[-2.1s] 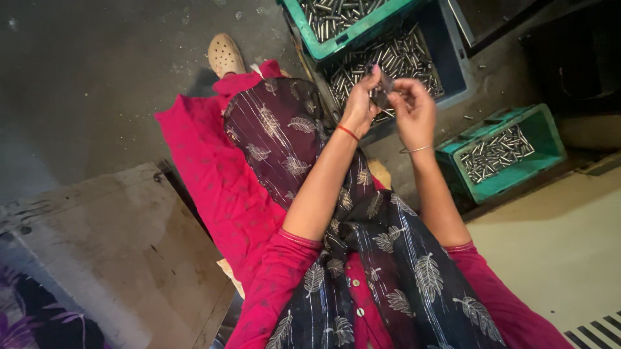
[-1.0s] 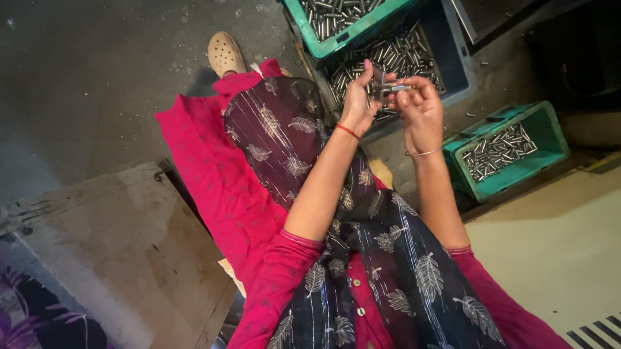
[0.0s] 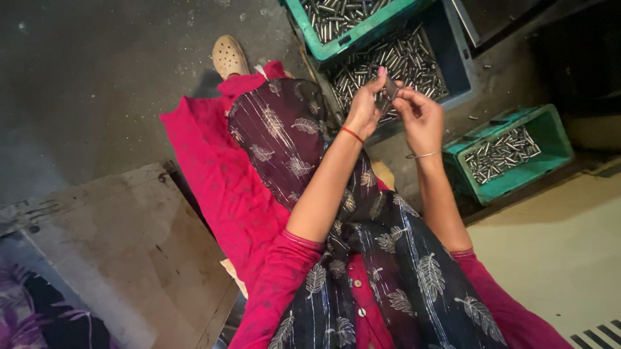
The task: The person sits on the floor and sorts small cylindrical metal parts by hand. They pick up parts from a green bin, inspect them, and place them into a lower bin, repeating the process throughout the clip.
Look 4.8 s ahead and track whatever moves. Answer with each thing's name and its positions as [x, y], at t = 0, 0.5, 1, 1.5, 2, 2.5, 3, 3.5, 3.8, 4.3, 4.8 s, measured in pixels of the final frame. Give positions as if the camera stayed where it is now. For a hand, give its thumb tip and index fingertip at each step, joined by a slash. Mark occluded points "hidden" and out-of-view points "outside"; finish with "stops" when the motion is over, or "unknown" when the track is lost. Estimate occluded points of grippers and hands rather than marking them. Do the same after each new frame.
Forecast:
flat slotted metal gauge: [387, 93] [377, 85] [378, 88] [381, 89] [380, 84] [387, 86] [395, 83] [383, 79] [396, 84] [403, 89] [397, 79]
small steel pin: hidden [383, 93] [392, 99] [392, 100] [390, 94] [398, 100] hidden hidden hidden hidden hidden
small steel pin: hidden hidden hidden hidden hidden hidden hidden [405, 98] [407, 83] [412, 93] hidden
left hand: [381, 65]/[397, 78] [364, 58]/[392, 75] [371, 63]/[390, 75] [370, 63]/[394, 77] [370, 62]/[393, 73] [376, 58]/[392, 72] [382, 69]/[405, 73] [372, 65]/[391, 69] [385, 65]/[403, 74] [395, 69]/[406, 82] [381, 59]/[414, 64]
right hand: [394, 100]/[393, 96] [393, 101]/[393, 88] [391, 101]/[394, 96] [393, 101]/[393, 94] [394, 97]/[399, 86] [404, 101]/[406, 92] [379, 104]/[396, 87] [413, 98]/[405, 82] [414, 85]/[415, 77] [412, 94]/[412, 87] [389, 96]/[403, 77]

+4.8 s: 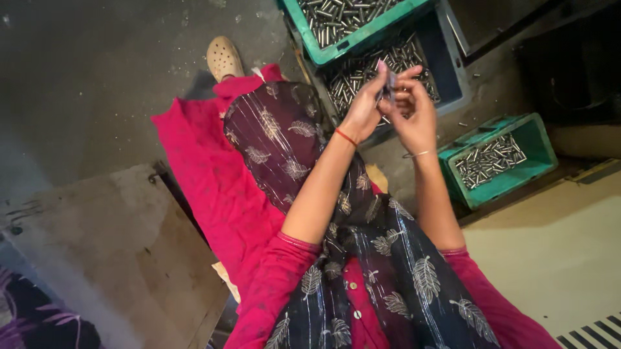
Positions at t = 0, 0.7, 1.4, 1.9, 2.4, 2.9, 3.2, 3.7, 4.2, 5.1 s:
flat slotted metal gauge: [390, 85] [384, 88] [395, 87] [381, 82] [392, 90] [378, 87] [387, 102] [410, 130] [386, 141] [370, 114]
small steel pin: hidden hidden hidden [401, 92] [401, 92] [405, 108] hidden hidden hidden hidden
left hand: [375, 65]/[407, 71] [372, 65]/[396, 75] [381, 72]/[400, 76] [368, 63]/[383, 73] [382, 70]/[394, 80] [367, 76]/[377, 81] [370, 90]/[381, 98] [392, 116]/[401, 125] [368, 129]/[377, 139] [352, 110]/[364, 116]
right hand: [382, 102]/[397, 83] [398, 99]/[398, 91] [377, 107]/[393, 91] [419, 94]/[413, 84] [408, 95]/[411, 87] [407, 112]/[410, 103] [425, 25]/[431, 5] [350, 47]/outside [338, 60]/[315, 39] [326, 37]/[331, 20]

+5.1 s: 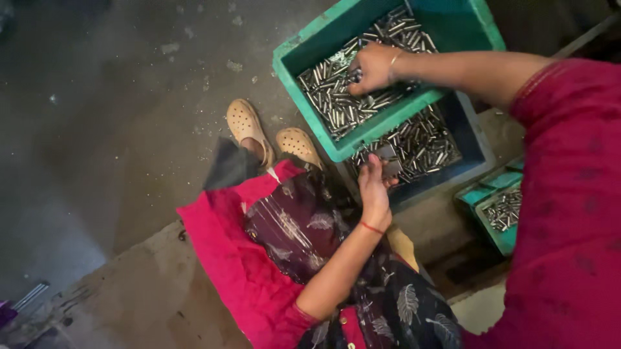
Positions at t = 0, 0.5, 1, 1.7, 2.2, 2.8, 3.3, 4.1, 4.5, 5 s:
flat slotted metal gauge: [389, 160] [373, 118] [366, 106] [397, 123] [402, 133] [408, 144] [402, 150] [406, 156] [401, 152] [399, 144]
handful of steel pins: [355, 75] [384, 23] [397, 99] [391, 154] [394, 144] [389, 163] [382, 164] [385, 168] [382, 164] [383, 159]
small steel pin: hidden hidden hidden hidden hidden [435, 149] [416, 157] [411, 162] [408, 163] hidden
left hand: [371, 157]/[383, 160] [355, 113]/[370, 110] [353, 98]/[370, 94] [371, 116]/[403, 123] [378, 121]/[397, 124] [389, 129]/[400, 147] [385, 133]/[395, 152] [390, 137]/[397, 157] [386, 134]/[393, 153] [382, 127]/[392, 145]
right hand: [341, 92]/[344, 73] outside [415, 64]/[398, 73] [364, 170]/[370, 162] [385, 138]/[390, 134] [436, 154]/[433, 140] [416, 162]/[418, 151] [418, 164]/[416, 157] [419, 167]/[417, 167] [525, 200]/[543, 185]

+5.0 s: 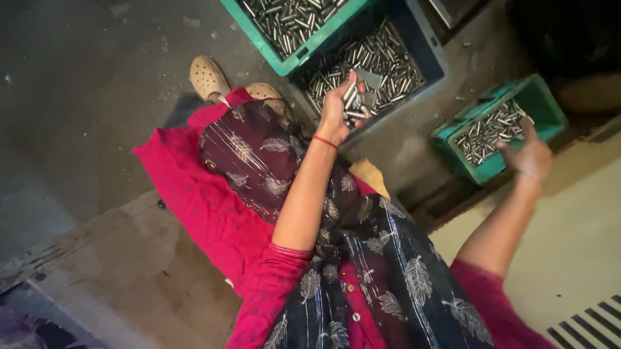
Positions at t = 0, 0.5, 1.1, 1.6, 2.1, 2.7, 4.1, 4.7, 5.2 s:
flat slotted metal gauge: [369, 86] [369, 84] [381, 92] [366, 79] [372, 82] [380, 87] [375, 86] [368, 81] [376, 85]
small steel pin: hidden [369, 111] [389, 98] [390, 107] hidden hidden hidden hidden hidden
small steel pin: hidden hidden hidden hidden [364, 110] [384, 93] hidden hidden hidden
small steel pin: hidden hidden hidden hidden hidden hidden hidden [367, 105] [385, 90]
left hand: [350, 70]/[361, 88] [349, 72]/[360, 86] [363, 74]/[373, 95] [347, 68]/[358, 85] [354, 71]/[364, 84] [361, 71]/[371, 91] [357, 71]/[365, 89] [352, 73]/[358, 81] [358, 71]/[367, 88]
right hand: [500, 132]/[516, 115] [356, 109]/[363, 100] [392, 102]/[394, 93] [386, 116]/[391, 100] [375, 112]/[373, 100] [390, 95]/[388, 86] [384, 98]/[384, 86] [374, 106]/[376, 100] [398, 94]/[394, 86]

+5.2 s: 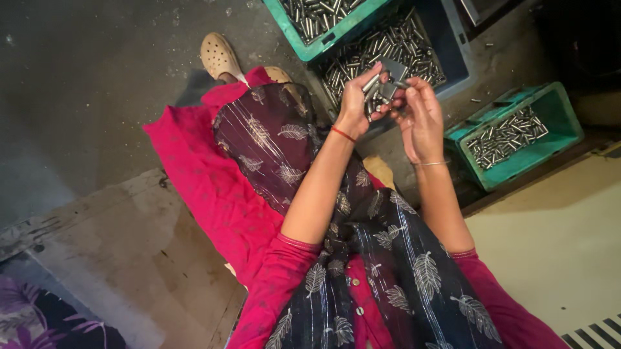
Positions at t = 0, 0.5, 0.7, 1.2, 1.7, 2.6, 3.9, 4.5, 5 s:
small steel pin: hidden hidden hidden hidden hidden hidden hidden [382, 94] [408, 82]
right hand: [414, 90]/[410, 81] [403, 96]/[400, 89] [390, 109]/[399, 89] [408, 94]/[411, 87] [395, 102]/[406, 84] [410, 93]/[405, 81] [406, 90]/[401, 83] [388, 103]/[397, 91] [417, 87]/[413, 80]

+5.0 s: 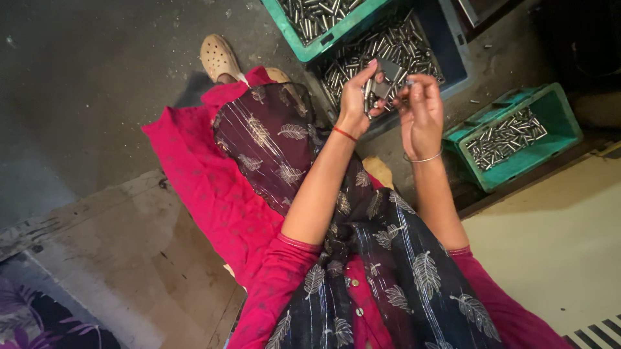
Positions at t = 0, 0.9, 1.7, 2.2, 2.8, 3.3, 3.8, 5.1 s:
flat slotted metal gauge: [387, 79] [363, 66] [386, 80] [390, 82] [368, 76] [385, 76] [383, 74] [385, 82]
small steel pin: hidden [379, 107] [392, 90] [393, 90] hidden hidden hidden hidden
small steel pin: hidden hidden hidden hidden [379, 99] [395, 85] [391, 80] hidden
left hand: [371, 61]/[377, 77] [349, 56]/[356, 71] [371, 61]/[376, 80] [374, 62]/[377, 81] [355, 57]/[364, 70] [369, 57]/[377, 67] [371, 58]/[380, 71] [373, 64]/[380, 72]
right hand: [416, 89]/[413, 82] [373, 112]/[389, 99] [398, 94]/[403, 78] [401, 91]/[407, 83] [384, 104]/[388, 94] [405, 86]/[404, 79] [395, 80]/[395, 72] [391, 93]/[390, 85]

